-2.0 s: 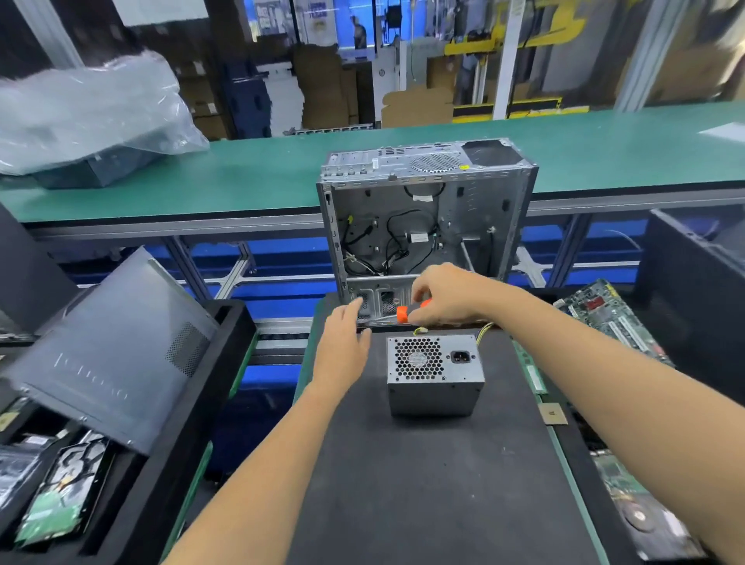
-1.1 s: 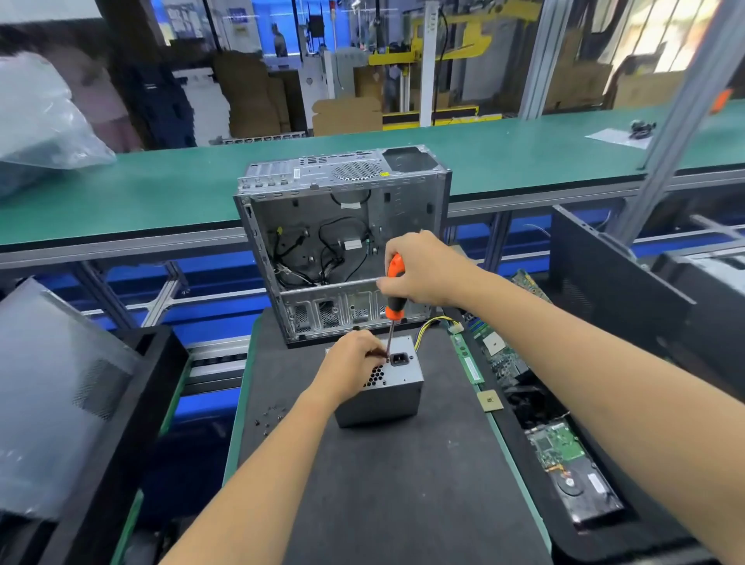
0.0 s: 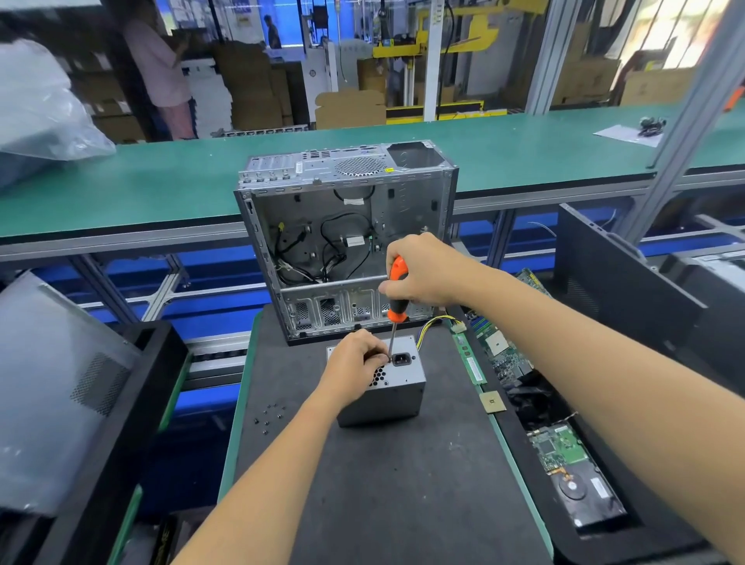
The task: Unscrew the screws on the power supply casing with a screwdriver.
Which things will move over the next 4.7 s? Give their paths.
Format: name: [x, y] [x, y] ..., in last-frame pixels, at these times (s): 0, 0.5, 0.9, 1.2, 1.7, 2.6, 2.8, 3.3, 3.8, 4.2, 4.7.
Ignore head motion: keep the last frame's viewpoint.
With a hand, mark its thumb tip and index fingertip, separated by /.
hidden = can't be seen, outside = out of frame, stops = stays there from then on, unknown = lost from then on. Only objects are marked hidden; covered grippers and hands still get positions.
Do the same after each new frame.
orange and black screwdriver: [397, 308] [393, 311] [387, 310] [387, 312] [381, 312] [389, 307] [384, 308] [388, 305] [390, 310] [393, 306] [396, 305]
right hand: [378, 284]/[392, 277] [360, 281]/[403, 283] [366, 294]/[390, 290] [387, 299]/[379, 303] [384, 293]/[360, 286] [357, 263]/[383, 272] [373, 285]/[364, 278] [367, 279]/[376, 274] [367, 280]/[377, 275] [358, 268]/[392, 277] [365, 267]/[395, 271]

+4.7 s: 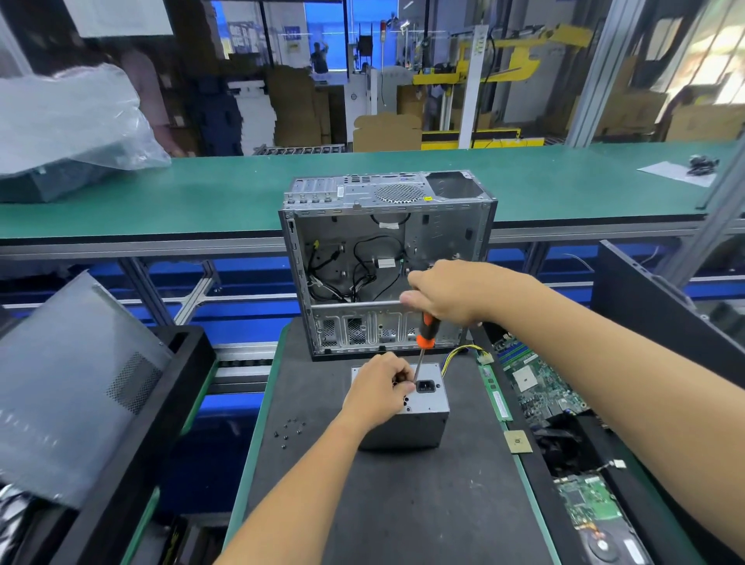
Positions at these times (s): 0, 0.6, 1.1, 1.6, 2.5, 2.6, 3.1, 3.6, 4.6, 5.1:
right hand: [399, 294]/[428, 300] [388, 294]/[430, 299] [400, 295]/[421, 300] [399, 311]/[411, 311] [395, 307]/[402, 304] [411, 322]/[396, 312] [405, 324]/[403, 312] [404, 315]/[419, 304] [392, 301]/[426, 302] [413, 306]/[419, 307]

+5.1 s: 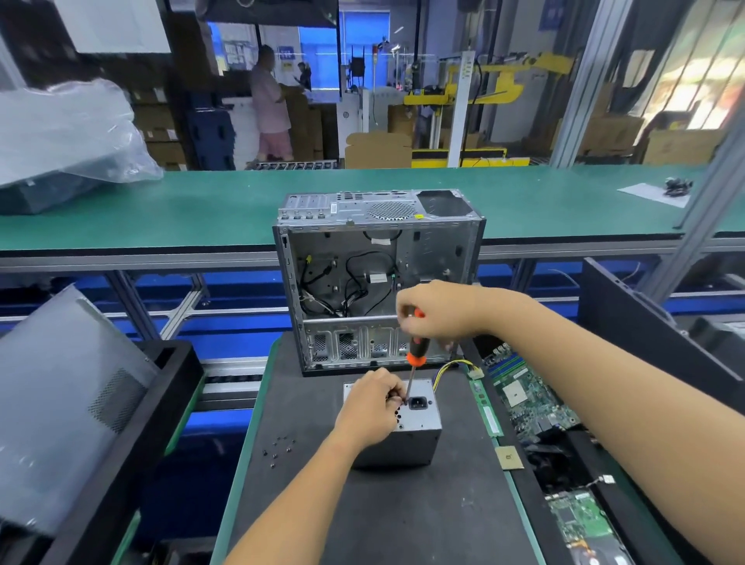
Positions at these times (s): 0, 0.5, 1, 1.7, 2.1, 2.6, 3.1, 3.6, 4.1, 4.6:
orange and black screwdriver: [417, 352] [410, 353] [411, 353] [414, 354] [414, 352] [422, 353] [432, 356] [362, 374] [347, 393] [348, 393]
left hand: [390, 397]/[404, 399] [392, 397]/[403, 400] [405, 401]/[410, 401] [398, 401]/[408, 400] [408, 401]/[409, 401] [407, 398]/[406, 401] [377, 383]/[384, 386] [286, 416]/[290, 420] [253, 457]/[263, 460] [262, 464]/[269, 462]
right hand: [405, 322]/[411, 323] [412, 338]/[397, 331] [408, 339]/[395, 330] [412, 337]/[403, 332] [417, 333]/[403, 317] [410, 327]/[417, 325] [441, 359]/[443, 339] [362, 380]/[373, 373] [349, 398]/[355, 393] [353, 402]/[356, 393]

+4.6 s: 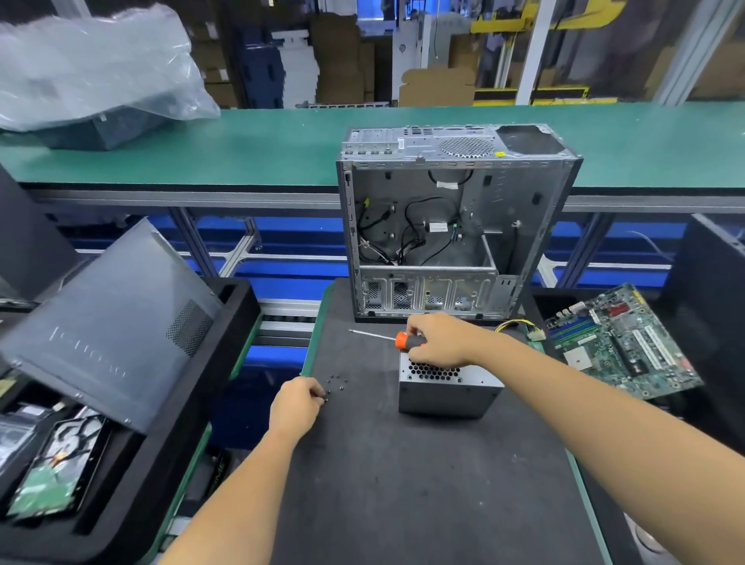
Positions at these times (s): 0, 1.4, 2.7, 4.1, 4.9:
orange and black screwdriver: [406, 341] [530, 317] [529, 313] [511, 310] [516, 308]
left hand: [317, 398]/[324, 397] [489, 358]/[496, 360] [487, 350]/[492, 358] [481, 352]/[489, 358] [478, 350]/[489, 358]
right hand: [411, 350]/[414, 342] [527, 297]/[542, 289] [522, 291]/[536, 287] [487, 290]/[493, 281] [509, 289]/[499, 274]

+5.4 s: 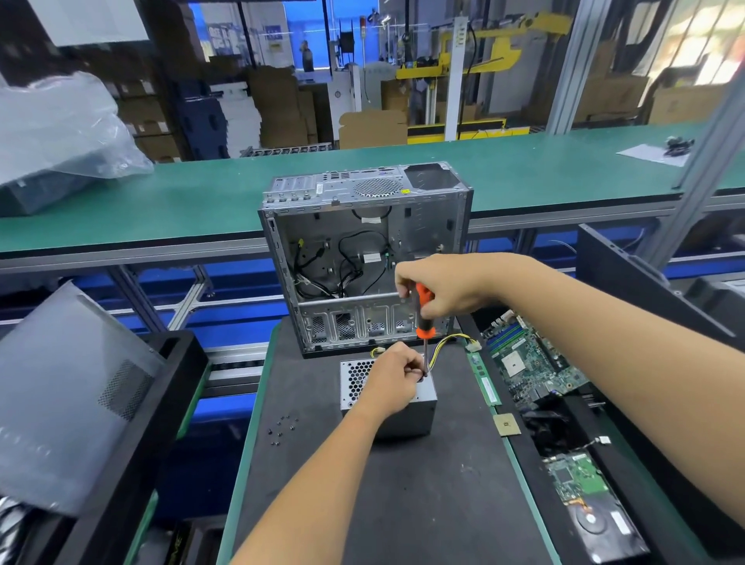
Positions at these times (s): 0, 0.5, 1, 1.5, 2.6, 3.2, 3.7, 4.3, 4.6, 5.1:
right hand: [424, 310]/[409, 296] [428, 314]/[411, 300] [440, 313]/[424, 301] [408, 303]/[428, 298] [435, 310]/[416, 302] [416, 290]/[445, 293] [426, 285]/[444, 297] [431, 303]/[427, 303] [425, 290]/[446, 297] [410, 290]/[429, 297]

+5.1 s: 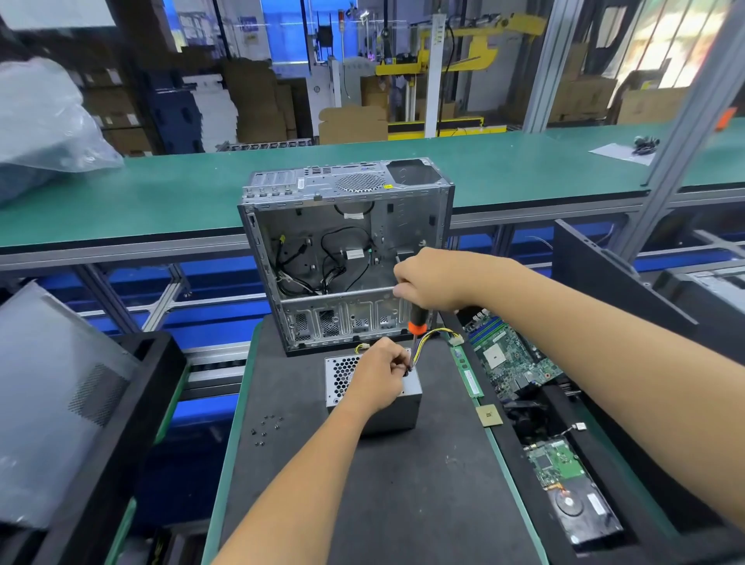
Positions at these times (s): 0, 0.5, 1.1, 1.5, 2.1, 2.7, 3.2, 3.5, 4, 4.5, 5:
orange and black screwdriver: [418, 322] [416, 324] [416, 322] [424, 323] [422, 322] [430, 321] [430, 304] [411, 304] [342, 321] [304, 352] [304, 364]
left hand: [394, 364]/[408, 369] [396, 365]/[407, 370] [394, 364]/[407, 369] [394, 366]/[408, 368] [403, 365]/[409, 370] [398, 362]/[405, 362] [400, 352]/[400, 360] [361, 326]/[367, 327] [265, 357]/[281, 345] [245, 437]/[254, 431] [250, 439]/[257, 433]
right hand: [394, 285]/[414, 292] [394, 292]/[413, 295] [418, 311]/[405, 299] [420, 309]/[417, 298] [403, 298]/[418, 289] [419, 297]/[426, 290] [426, 277]/[440, 271] [421, 300]/[436, 283] [355, 321]/[359, 330] [315, 363]/[318, 352] [316, 372]/[316, 361]

